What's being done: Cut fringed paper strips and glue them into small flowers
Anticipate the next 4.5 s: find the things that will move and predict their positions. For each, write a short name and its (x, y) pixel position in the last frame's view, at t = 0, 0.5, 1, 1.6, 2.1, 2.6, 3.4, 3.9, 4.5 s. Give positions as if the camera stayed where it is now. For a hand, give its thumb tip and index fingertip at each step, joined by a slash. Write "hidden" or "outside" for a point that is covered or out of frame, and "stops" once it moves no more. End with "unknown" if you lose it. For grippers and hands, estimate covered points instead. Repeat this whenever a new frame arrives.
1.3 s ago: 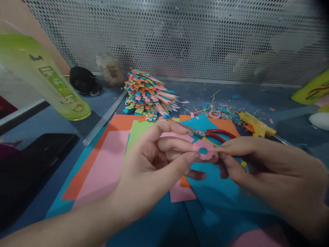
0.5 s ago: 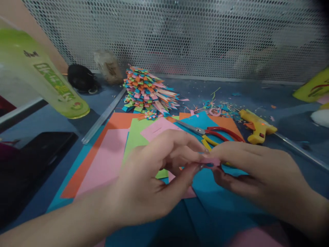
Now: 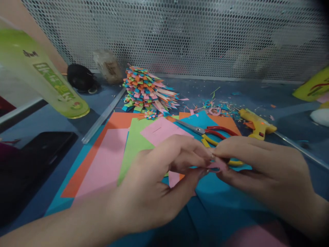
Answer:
pink paper flower with blue center: (215, 167) (201, 142) (200, 142) (198, 141) (199, 144) (202, 149) (210, 159) (213, 164) (209, 156)
left hand: (203, 172)/(212, 161) (199, 147)/(190, 134) (196, 147)/(190, 135) (193, 145)/(188, 134) (194, 148)/(188, 136) (201, 154)/(194, 142) (206, 162)/(202, 148) (209, 168)/(202, 154) (204, 162)/(197, 144)
right hand: (222, 155)/(221, 170) (224, 152)/(220, 153) (231, 146)/(215, 147) (214, 154)/(221, 157) (220, 157)/(212, 154) (223, 156)/(204, 157) (217, 152)/(205, 153) (221, 152)/(212, 156) (225, 161)/(221, 162)

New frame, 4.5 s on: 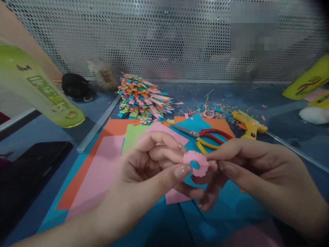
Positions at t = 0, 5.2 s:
pink paper flower with blue center: (195, 164) (166, 135)
left hand: (192, 169)/(184, 153) (162, 140)/(151, 138)
right hand: (211, 167)/(205, 170) (195, 173)/(187, 176)

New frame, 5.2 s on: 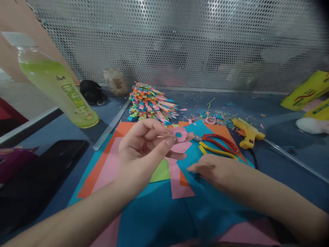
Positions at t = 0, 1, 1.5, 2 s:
pink paper flower with blue center: (179, 134) (185, 141) (186, 140) (189, 146)
left hand: (176, 138)/(167, 136) (187, 141)/(177, 139) (185, 144)/(176, 136) (190, 148)/(182, 138)
right hand: (198, 172)/(191, 175) (207, 107)/(205, 96) (189, 139)/(187, 147) (194, 150)/(187, 148)

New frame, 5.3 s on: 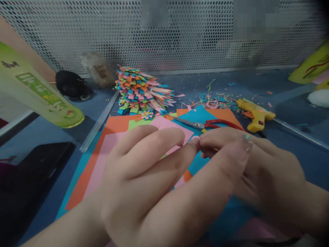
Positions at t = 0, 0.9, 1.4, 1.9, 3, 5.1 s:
pink paper flower with blue center: (196, 139) (199, 146) (201, 150) (207, 144) hidden (204, 148)
right hand: (214, 153)/(199, 153) (212, 153)/(208, 157) (206, 152)/(205, 153) (204, 150)/(212, 149) unknown

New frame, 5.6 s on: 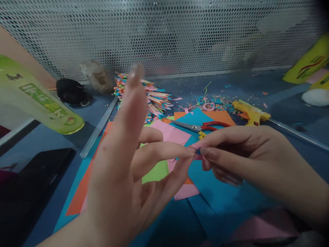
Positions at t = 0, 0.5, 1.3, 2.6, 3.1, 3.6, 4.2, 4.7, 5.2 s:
pink paper flower with blue center: (198, 151) (193, 151) (190, 149) (190, 149) (190, 150) (194, 151) (204, 153) (208, 156) (201, 153)
right hand: (197, 164)/(192, 154) (198, 158)/(185, 151) (205, 159)/(181, 155) (200, 155)/(186, 150) (201, 156)/(187, 153) (198, 150)/(192, 155) (203, 156)/(203, 161) (204, 157)/(208, 162) (202, 157)/(196, 155)

